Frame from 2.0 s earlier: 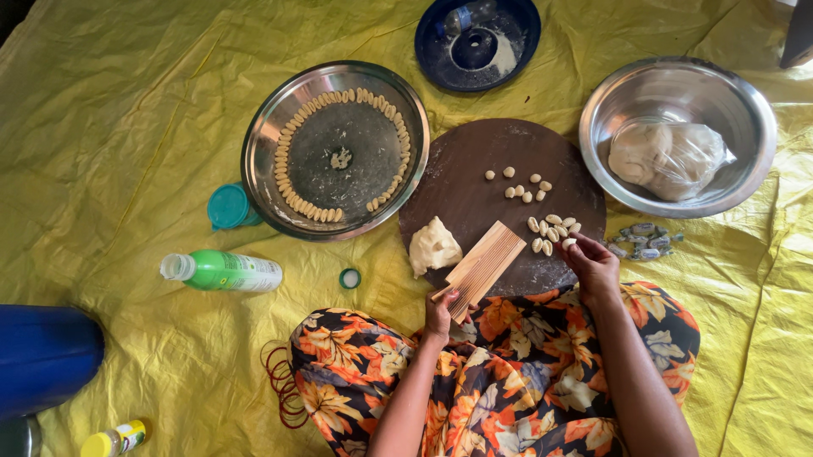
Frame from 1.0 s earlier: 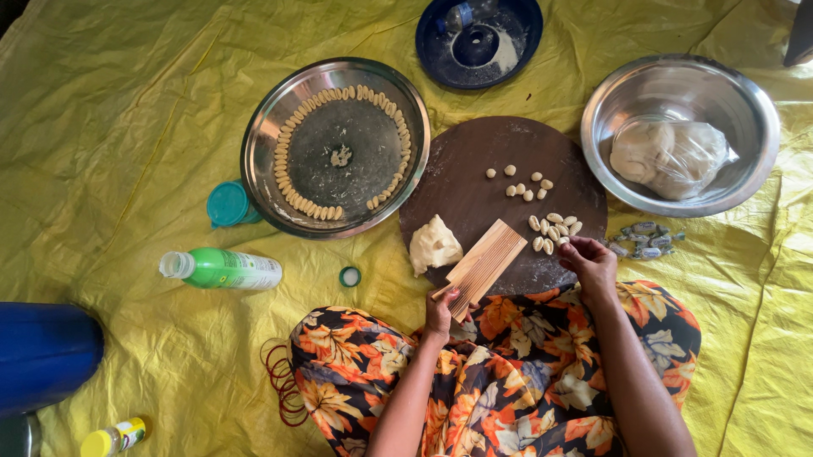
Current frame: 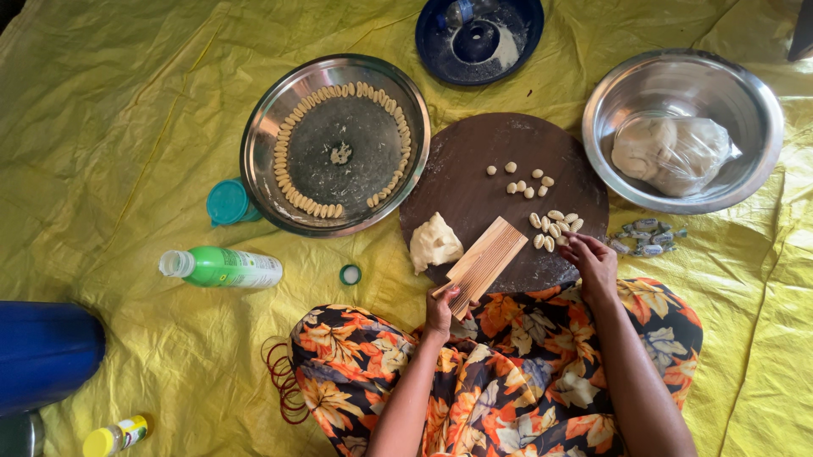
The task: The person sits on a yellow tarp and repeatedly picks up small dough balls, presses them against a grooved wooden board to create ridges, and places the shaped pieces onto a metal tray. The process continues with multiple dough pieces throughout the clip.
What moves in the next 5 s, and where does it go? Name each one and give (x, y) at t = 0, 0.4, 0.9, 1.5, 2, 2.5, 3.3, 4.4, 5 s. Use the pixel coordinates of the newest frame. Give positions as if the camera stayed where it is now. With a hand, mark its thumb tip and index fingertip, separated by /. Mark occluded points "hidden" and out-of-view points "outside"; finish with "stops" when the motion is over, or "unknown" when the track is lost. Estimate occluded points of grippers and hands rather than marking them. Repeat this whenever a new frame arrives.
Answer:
small dough piece: (568, 237) (565, 240) (573, 240) (569, 240) (571, 240) (571, 240) (574, 244) (539, 251) (473, 253)
right hand: (573, 241)/(569, 235) (570, 244)/(571, 232) (579, 242)/(577, 232) (570, 245)/(571, 232) (575, 242)/(570, 235) (576, 243)/(569, 234) (576, 246)/(569, 238) (536, 253)/(540, 245) (475, 258)/(473, 251)

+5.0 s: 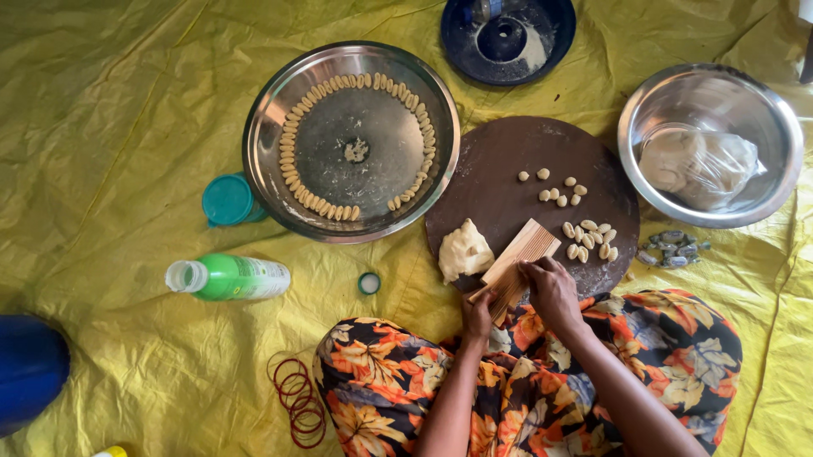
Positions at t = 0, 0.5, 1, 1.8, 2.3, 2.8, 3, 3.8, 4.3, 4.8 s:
small dough piece: (525, 265) (526, 272) (526, 267) (533, 258) (534, 249) (542, 251) (547, 252) (544, 252) (565, 239) (570, 240)
right hand: (528, 271)/(524, 264) (522, 279)/(543, 278) (523, 267)/(552, 289) (534, 252)/(553, 272) (536, 244)/(548, 250) (570, 231)/(555, 242) (585, 230)/(561, 234) (546, 249)/(549, 248) (560, 241)/(566, 232) (585, 218)/(588, 211)

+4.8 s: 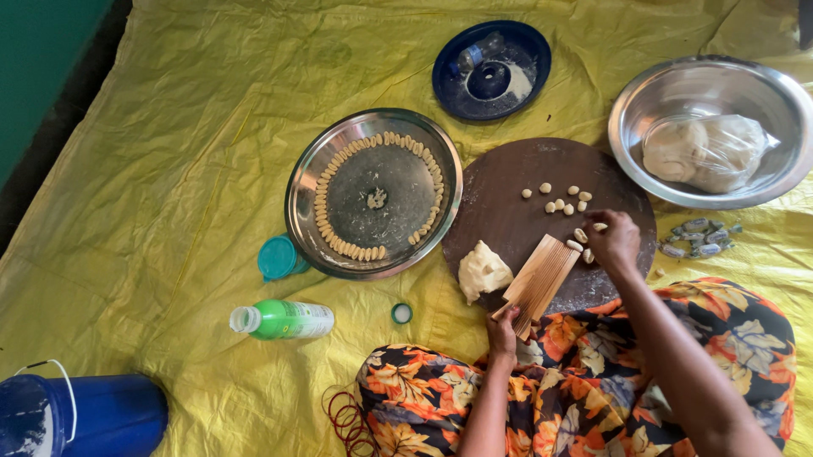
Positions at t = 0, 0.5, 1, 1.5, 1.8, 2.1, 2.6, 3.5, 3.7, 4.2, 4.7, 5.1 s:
small dough piece: (568, 209) (568, 209) (568, 209) (568, 209) (568, 209) (568, 209) (564, 213) (625, 249) (622, 256) (608, 246) (618, 256) (616, 253)
right hand: (585, 224)/(588, 217) (590, 311)/(577, 304) (574, 344)/(557, 340) (566, 336)/(549, 335) (581, 309)/(563, 307) (614, 282)/(600, 281) (568, 223)/(560, 199) (623, 246)/(616, 238) (620, 252)/(613, 246) (630, 244)/(617, 226) (618, 255)/(611, 249) (626, 245)/(613, 241)

